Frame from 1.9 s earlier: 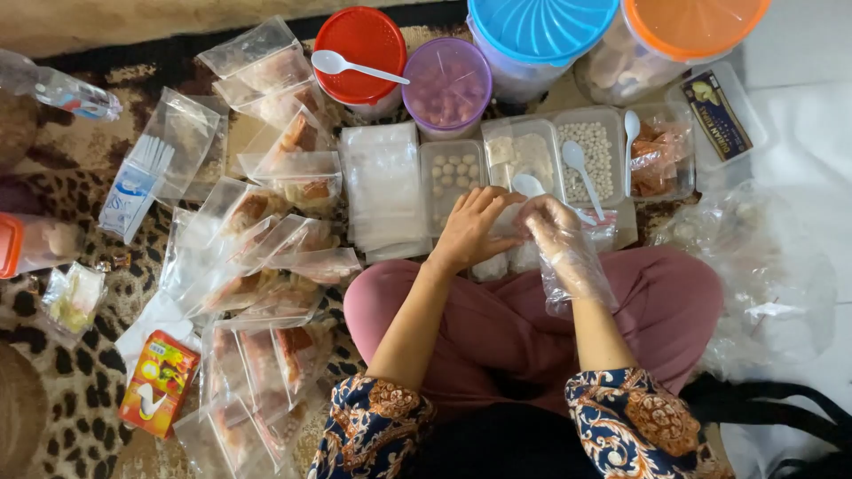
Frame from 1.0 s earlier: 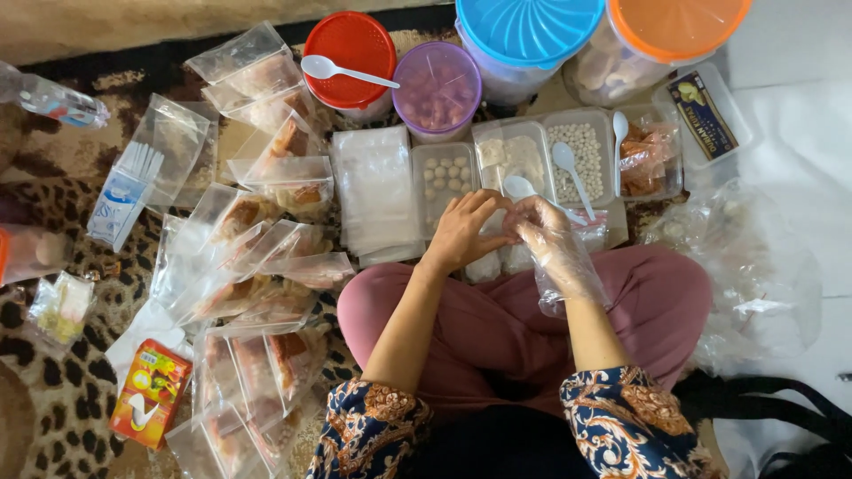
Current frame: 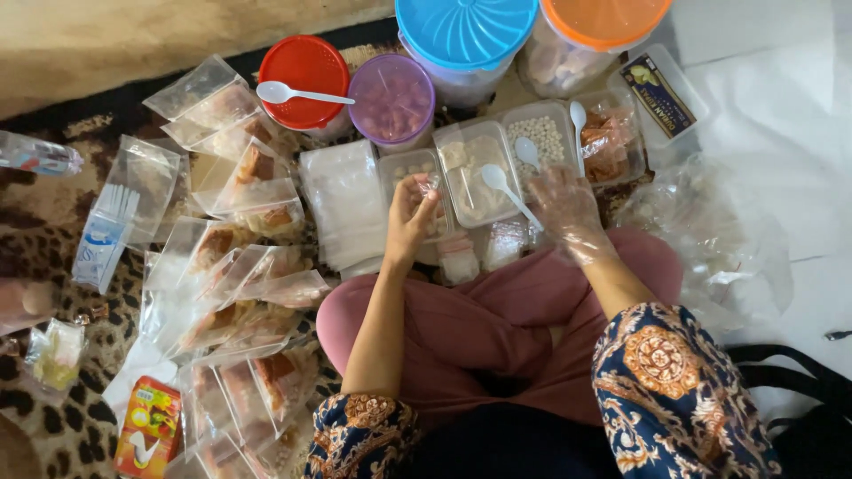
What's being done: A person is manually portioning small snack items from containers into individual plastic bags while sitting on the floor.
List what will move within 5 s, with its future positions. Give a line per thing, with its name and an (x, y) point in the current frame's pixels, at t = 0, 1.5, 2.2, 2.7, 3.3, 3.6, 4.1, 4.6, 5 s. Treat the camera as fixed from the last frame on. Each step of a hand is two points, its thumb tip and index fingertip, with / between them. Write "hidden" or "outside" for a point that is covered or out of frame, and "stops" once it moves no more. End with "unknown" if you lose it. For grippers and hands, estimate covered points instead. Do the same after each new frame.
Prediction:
white plastic spoon: (532, 161) (532, 161) (538, 160) (550, 156) (561, 168) (561, 158) (561, 155) (569, 153) (559, 169)
clear rectangular container lid: (541, 149) (474, 172) stops
left hand: (435, 193)/(426, 178) (436, 194)/(424, 179) (454, 202)/(435, 181) (450, 202)/(435, 182) (455, 207)/(437, 184) stops
right hand: (534, 199)/(534, 184) (487, 215)/(487, 228) (550, 193)/(551, 176) (564, 175)/(562, 165) (570, 172)/(569, 163) (546, 166)/(545, 156) (578, 150)/(585, 146) (604, 148)/(593, 148) (601, 161)/(587, 159)

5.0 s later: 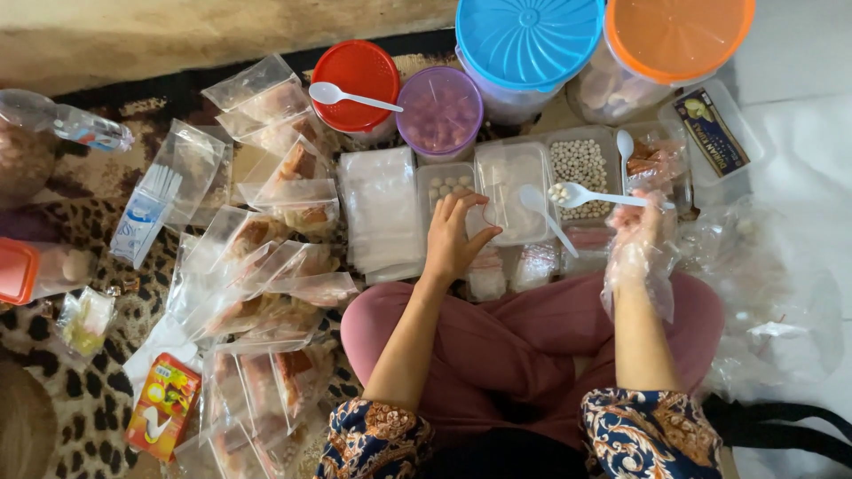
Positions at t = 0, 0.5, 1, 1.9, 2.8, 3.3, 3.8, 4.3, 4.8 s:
white plastic spoon: (606, 198) (541, 212) (508, 239) (602, 187) (613, 187) (511, 218) (618, 184) (595, 187) (604, 186)
left hand: (502, 229)/(484, 201) (501, 234)/(484, 205) (496, 227)/(478, 198) (482, 214)/(473, 196) (500, 226)/(477, 197) (499, 229)/(475, 199) (471, 209)/(466, 193) (492, 217)/(472, 195) (500, 229)/(480, 200)
right hand: (651, 195)/(636, 191) (591, 200)/(572, 198) (503, 237)/(499, 228) (627, 181)/(616, 178) (673, 181)/(650, 175) (538, 210)/(525, 210) (671, 188)/(656, 186) (619, 180)/(613, 175) (652, 185)/(636, 180)

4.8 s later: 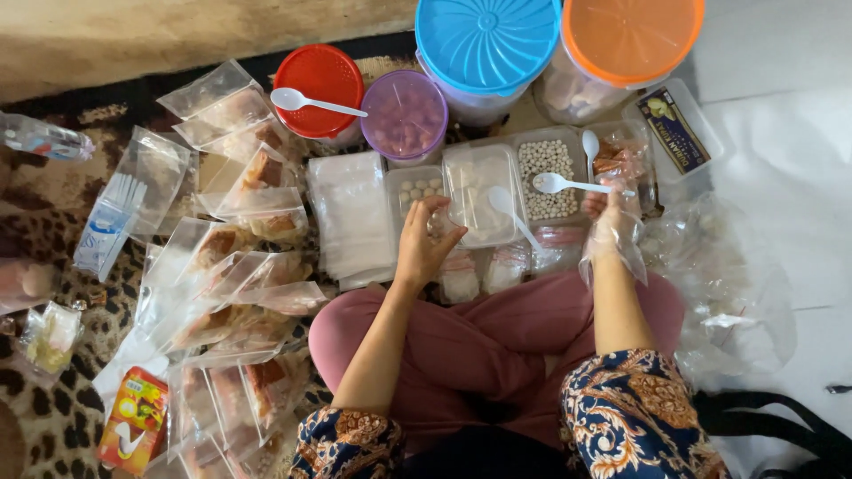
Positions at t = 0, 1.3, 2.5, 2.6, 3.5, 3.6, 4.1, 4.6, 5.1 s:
white plastic spoon: (572, 185) (573, 194) (508, 219) (493, 222) (575, 193) (566, 192) (562, 195) (566, 200) (479, 226)
right hand: (620, 182)/(605, 177) (591, 194)/(585, 190) (547, 209)/(536, 206) (522, 215)/(514, 213) (600, 191)/(594, 187) (593, 192)/(586, 187) (599, 192)/(590, 191) (617, 202)/(603, 194) (503, 224)/(495, 225)

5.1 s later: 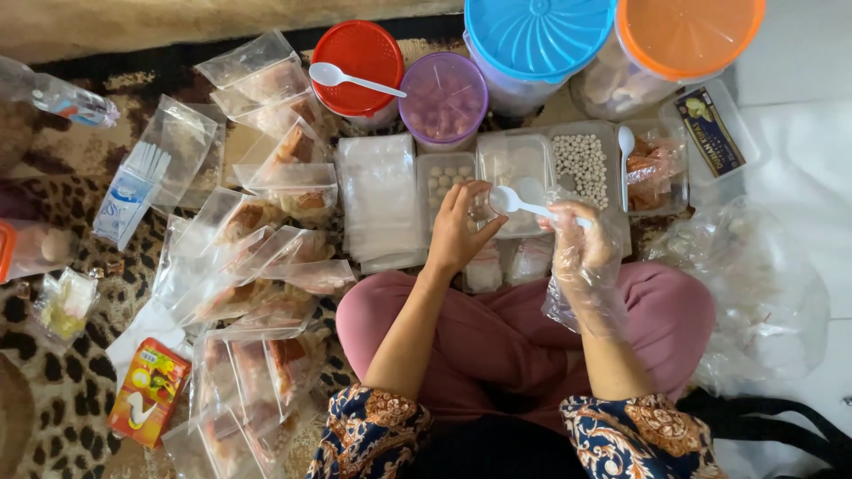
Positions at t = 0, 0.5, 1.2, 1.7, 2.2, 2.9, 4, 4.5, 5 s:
small clear zip bag: (481, 208) (473, 198) (461, 196) (465, 199) (468, 201) (470, 202) (480, 207) (467, 201) (461, 194)
white plastic spoon: (532, 209) (607, 228) (614, 182) (606, 175) (596, 184) (591, 181) (585, 189) (586, 202) (558, 232)
left hand: (504, 218)/(487, 187) (463, 189)/(464, 172) (482, 198)/(458, 180) (489, 204)/(466, 182) (492, 205)/(469, 183) (493, 207)/(471, 184) (501, 217)/(485, 186) (492, 202)/(471, 181) (483, 194)/(457, 174)
right hand: (558, 208)/(549, 208) (671, 205)/(638, 210) (604, 188)/(596, 191) (636, 172)/(626, 172) (631, 180)/(621, 177) (622, 177)/(611, 175) (639, 189)/(623, 186) (640, 193)/(622, 193) (495, 229)/(498, 230)

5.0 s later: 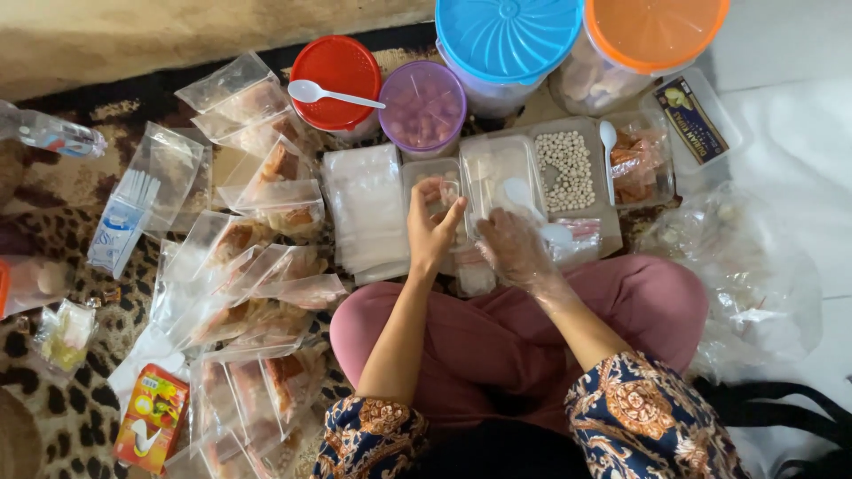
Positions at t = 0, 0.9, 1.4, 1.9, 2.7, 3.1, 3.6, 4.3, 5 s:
small clear zip bag: (443, 201) (445, 201) (446, 202) (447, 203) (455, 206) (473, 239) (501, 321) (528, 392) (534, 451)
white plastic spoon: (543, 232) (630, 209) (618, 211) (637, 216) (560, 171) stops
clear rectangular container lid: (502, 184) (593, 161) (570, 171) stops
left hand: (465, 199)/(438, 181) (467, 202)/(439, 184) (471, 202)/(444, 185) (471, 203)/(445, 185) (478, 211)/(452, 186) (488, 239)/(471, 211) (513, 326)/(498, 311) (544, 392)/(527, 368) (557, 444)/(551, 409)
right hand: (482, 233)/(484, 233) (573, 220)/(579, 209) (556, 222)/(557, 200) (577, 203)/(573, 186) (587, 217)/(572, 195) (475, 247)/(476, 228) (507, 327)/(506, 325) (541, 412)/(551, 407) (546, 476)/(557, 470)

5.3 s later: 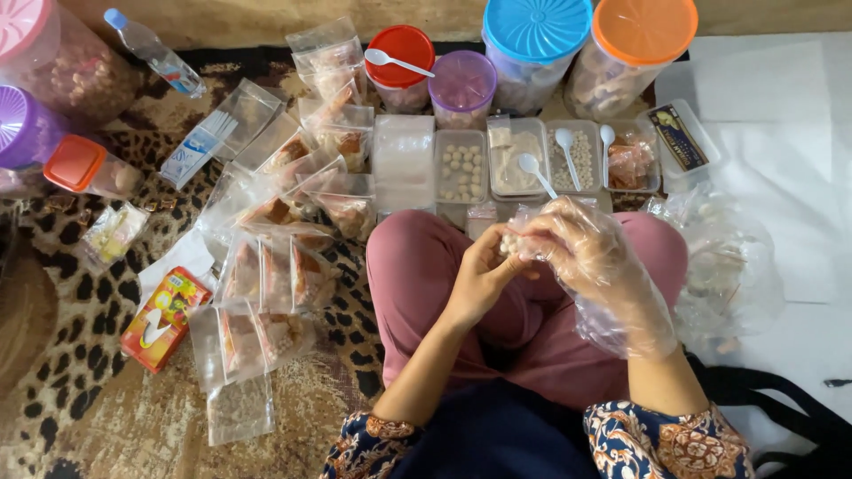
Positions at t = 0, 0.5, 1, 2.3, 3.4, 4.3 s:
small clear zip bag: (516, 242) (529, 231) (530, 247) (523, 227) stops
left hand: (531, 253)/(528, 235) (515, 230)/(518, 226) (522, 234)/(520, 231) (514, 210)/(513, 214) (520, 214)/(518, 215) (535, 240)/(526, 240)
right hand: (519, 235)/(521, 236) (536, 237)/(545, 208) (529, 238)/(535, 239) (527, 211)/(531, 218) (528, 227)/(531, 228) (539, 193)/(528, 205)

